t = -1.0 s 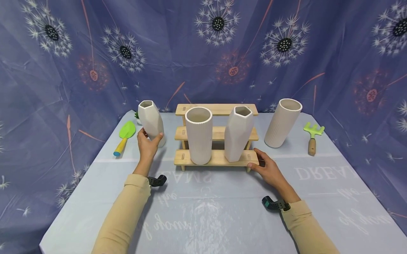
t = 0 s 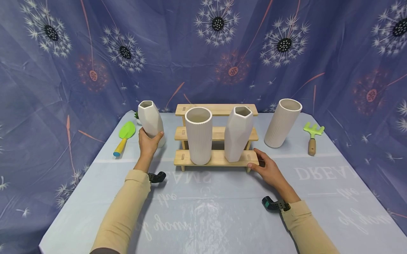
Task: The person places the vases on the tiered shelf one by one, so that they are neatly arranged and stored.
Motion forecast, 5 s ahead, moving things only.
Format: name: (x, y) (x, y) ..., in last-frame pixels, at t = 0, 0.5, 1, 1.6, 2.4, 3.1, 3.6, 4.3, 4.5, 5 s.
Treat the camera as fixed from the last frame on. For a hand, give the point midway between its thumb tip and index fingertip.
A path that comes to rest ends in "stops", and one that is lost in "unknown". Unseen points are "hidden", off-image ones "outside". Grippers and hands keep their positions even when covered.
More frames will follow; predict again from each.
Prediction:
white faceted vase: (151, 123) (151, 124) (147, 126) (145, 120) (151, 105) (158, 88) (166, 82) (181, 78) (183, 78) (190, 79)
left hand: (152, 129) (153, 129) (148, 131) (147, 126) (154, 112) (160, 97) (167, 90) (182, 85) (185, 85) (192, 86)

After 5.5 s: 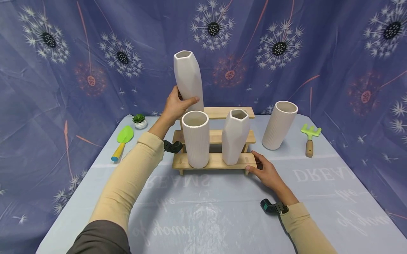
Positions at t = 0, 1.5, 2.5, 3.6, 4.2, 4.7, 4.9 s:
left hand: (191, 91) (196, 93) (189, 94) (172, 110) (169, 127) (167, 144) (168, 149)

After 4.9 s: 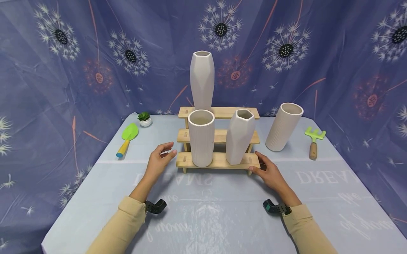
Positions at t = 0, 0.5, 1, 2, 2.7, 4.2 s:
left hand: (173, 147) (177, 154) (181, 157) (186, 158) stops
right hand: (255, 160) (254, 160) (255, 160) (255, 160) (261, 157) (285, 147)

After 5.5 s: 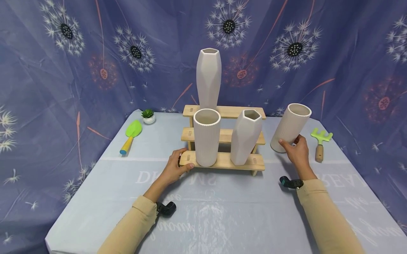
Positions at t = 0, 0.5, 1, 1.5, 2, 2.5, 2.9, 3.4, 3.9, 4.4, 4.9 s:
white cylindrical vase: (291, 128) (290, 128) (290, 128) (289, 128) (289, 128) (291, 129) (294, 127) (298, 120) (298, 112) (294, 101) (285, 92)
right hand: (292, 137) (290, 135) (288, 137) (287, 137) (287, 137) (289, 140) (291, 138) (293, 133) (292, 126) (285, 115) (275, 108)

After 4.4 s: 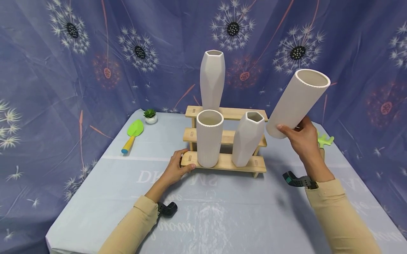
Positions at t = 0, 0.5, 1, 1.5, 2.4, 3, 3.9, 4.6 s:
white cylindrical vase: (297, 104) (289, 95) (276, 88) (265, 87) (254, 86) (250, 85) stops
right hand: (287, 118) (277, 110) (267, 104) (259, 102) (250, 100) (247, 98) (249, 100) (260, 102)

